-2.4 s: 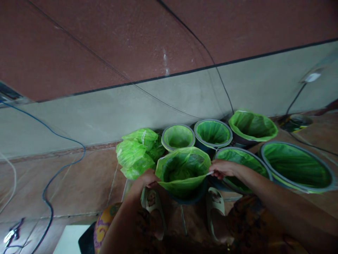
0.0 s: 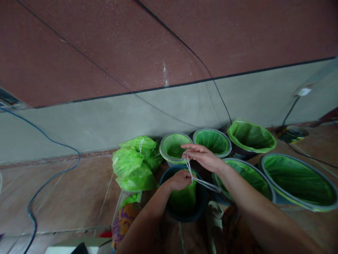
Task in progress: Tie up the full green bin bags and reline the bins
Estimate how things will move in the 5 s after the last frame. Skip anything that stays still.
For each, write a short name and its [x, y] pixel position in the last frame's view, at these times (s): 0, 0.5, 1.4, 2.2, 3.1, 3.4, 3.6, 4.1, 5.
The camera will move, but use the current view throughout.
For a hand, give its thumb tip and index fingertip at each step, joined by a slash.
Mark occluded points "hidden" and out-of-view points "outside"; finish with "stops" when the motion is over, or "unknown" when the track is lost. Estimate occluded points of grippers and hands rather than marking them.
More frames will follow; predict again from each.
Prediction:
left hand: [190, 180]/[195, 183] [181, 167]/[183, 174] [181, 167]/[186, 167] [176, 168]/[178, 169] [187, 169]/[188, 175] [184, 169]/[183, 170] [184, 172]/[184, 171] [183, 169]/[186, 168] [182, 171]/[181, 173]
right hand: [187, 153]/[181, 148] [182, 170]/[185, 172] [183, 170]/[179, 168] [193, 163]/[194, 166] [180, 160]/[184, 169] [182, 172]/[188, 175] [187, 176]/[190, 177] [186, 172]/[185, 174] [193, 171]/[192, 171]

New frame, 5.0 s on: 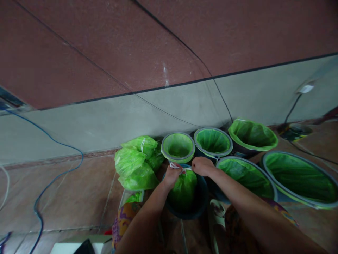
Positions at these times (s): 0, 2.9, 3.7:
full green bin bag with white drawstring: [184, 190] [131, 141] [131, 141]
empty green bin liner: [134, 198] hidden [160, 233]
right hand: [194, 169]/[193, 170] [155, 188]/[154, 190] [172, 202]/[171, 185]

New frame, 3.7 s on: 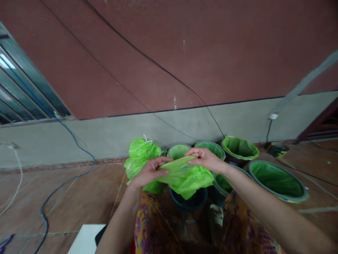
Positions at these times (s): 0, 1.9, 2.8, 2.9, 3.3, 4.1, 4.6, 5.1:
empty green bin liner: [182, 176] [189, 178] [189, 173] [189, 173] [187, 174] [205, 164] [195, 187] [190, 202]
right hand: [187, 163]/[185, 160] [227, 199]/[227, 200] [243, 184]/[237, 185] [245, 184]/[237, 185] [234, 184]/[241, 191] unknown

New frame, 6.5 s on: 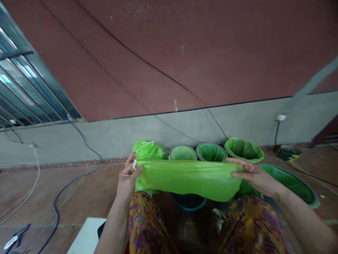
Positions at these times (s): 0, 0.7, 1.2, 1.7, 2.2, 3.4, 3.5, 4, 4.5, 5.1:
empty green bin liner: [187, 178] [196, 185] [191, 181] [189, 191] [190, 189] [190, 179] [189, 179] [186, 183] [182, 181] [179, 187]
left hand: [144, 168]/[143, 162] [156, 169]/[147, 150] [151, 170]/[147, 169] [152, 184]/[144, 172] [152, 182]/[148, 173] [149, 178]/[150, 171] [147, 179]/[150, 171] [147, 178]/[147, 179] [144, 175]/[145, 173] [168, 176]/[171, 175]
right hand: [232, 173]/[225, 160] [236, 164]/[234, 163] [224, 164]/[223, 164] [227, 194]/[221, 185] unknown

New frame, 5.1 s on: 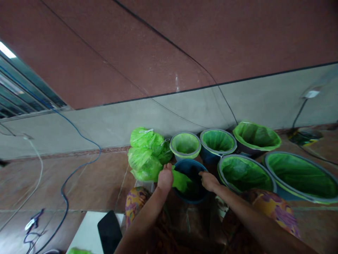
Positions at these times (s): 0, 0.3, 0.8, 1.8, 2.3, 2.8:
empty green bin liner: [181, 181] [194, 180] [194, 188] [207, 189] [206, 189] [196, 190]
left hand: [169, 170]/[172, 168] [193, 180]/[193, 179] [180, 179]/[184, 181] [172, 167]/[175, 169] [189, 170]/[183, 167] [167, 174]/[168, 174]
right hand: [203, 180]/[199, 177] [194, 183]/[192, 177] [216, 192]/[213, 190] [219, 184]/[216, 182] [195, 174]/[194, 178] [211, 171]/[210, 170]

